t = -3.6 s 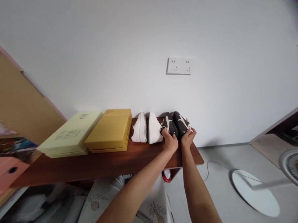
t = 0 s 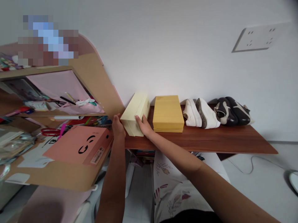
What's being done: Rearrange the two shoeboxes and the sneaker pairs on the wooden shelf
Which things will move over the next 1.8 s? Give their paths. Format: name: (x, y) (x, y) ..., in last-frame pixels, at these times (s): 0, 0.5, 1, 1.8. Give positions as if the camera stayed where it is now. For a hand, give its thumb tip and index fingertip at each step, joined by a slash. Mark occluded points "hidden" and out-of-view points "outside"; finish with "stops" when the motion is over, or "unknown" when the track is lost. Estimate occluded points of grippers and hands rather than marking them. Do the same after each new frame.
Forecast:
left hand: (116, 115)/(120, 114) (129, 125)/(130, 126) (119, 123)/(117, 123) (119, 123)/(117, 124)
right hand: (137, 116)/(142, 115) (140, 117)/(147, 113) (143, 120)/(145, 118) unknown

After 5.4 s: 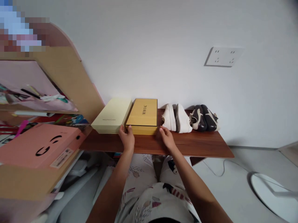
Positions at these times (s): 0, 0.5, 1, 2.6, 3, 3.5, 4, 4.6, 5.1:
left hand: (130, 126)/(125, 126) (173, 128)/(164, 122) (175, 127)/(172, 119) (203, 128)/(196, 121) (201, 128)/(201, 122) (200, 129)/(201, 123) (200, 127)/(201, 123) (168, 165)/(173, 155) (106, 131)/(107, 135)
right hand: (162, 129)/(160, 128) (185, 128)/(188, 126) (180, 127)/(182, 121) (211, 124)/(214, 124) (209, 126)/(210, 121) (207, 127)/(207, 123) (206, 127)/(207, 123) (196, 156)/(196, 150) (163, 153)/(166, 148)

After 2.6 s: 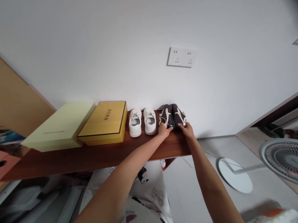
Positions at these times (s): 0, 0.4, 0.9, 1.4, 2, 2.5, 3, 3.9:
pale cream shoebox: (61, 126) (61, 126) (61, 126) (61, 126) (61, 126) (61, 126) (52, 126) (64, 126)
mustard yellow shoebox: (105, 122) (105, 122) (105, 122) (105, 122) (105, 122) (105, 122) (105, 122) (111, 124)
left hand: (172, 129)/(166, 122) (171, 129)/(170, 122) (170, 130)/(171, 124) (169, 128)/(171, 123) (133, 177)/(138, 165) (49, 149)/(50, 155) (42, 138)/(31, 142) (72, 151)/(71, 152)
right hand: (179, 124)/(182, 123) (178, 125)/(178, 121) (176, 127)/(177, 123) (176, 127)/(176, 123) (163, 160)/(163, 154) (128, 165)/(132, 158) (99, 130)/(106, 128) (101, 148)/(99, 147)

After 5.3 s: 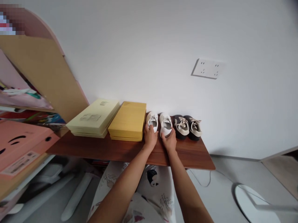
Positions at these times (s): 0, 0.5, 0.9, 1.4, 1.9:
left hand: (156, 132)/(154, 126) (150, 128)/(147, 128) (151, 136)/(145, 131) (189, 138)/(192, 132) unknown
right hand: (163, 133)/(171, 128) (175, 132)/(173, 131) (173, 139)/(170, 142) (193, 131)/(199, 129) (205, 134)/(208, 134)

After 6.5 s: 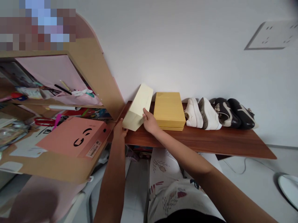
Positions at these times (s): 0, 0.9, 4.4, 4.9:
left hand: (123, 119)/(124, 120) (122, 115)/(117, 114) unknown
right hand: (143, 113)/(143, 109) (142, 119)/(142, 121) (186, 120)/(180, 121) (181, 120)/(179, 120)

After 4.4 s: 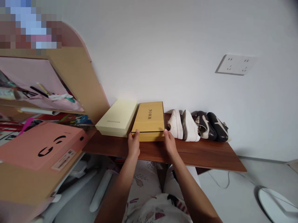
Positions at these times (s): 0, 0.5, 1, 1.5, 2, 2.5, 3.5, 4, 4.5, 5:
black sneaker with cream stripe: (204, 126) (204, 126) (204, 126) (204, 126) (204, 126) (204, 126) (203, 124) (199, 122) (200, 124) (203, 124)
right hand: (165, 131)/(161, 132) (161, 131)/(161, 131) (164, 133)/(165, 129) (196, 138)/(200, 137) (188, 136)/(191, 131) (185, 135)/(186, 130) (223, 132)/(227, 132) (218, 134)/(221, 130) (213, 136)/(215, 133) (213, 133)/(212, 129)

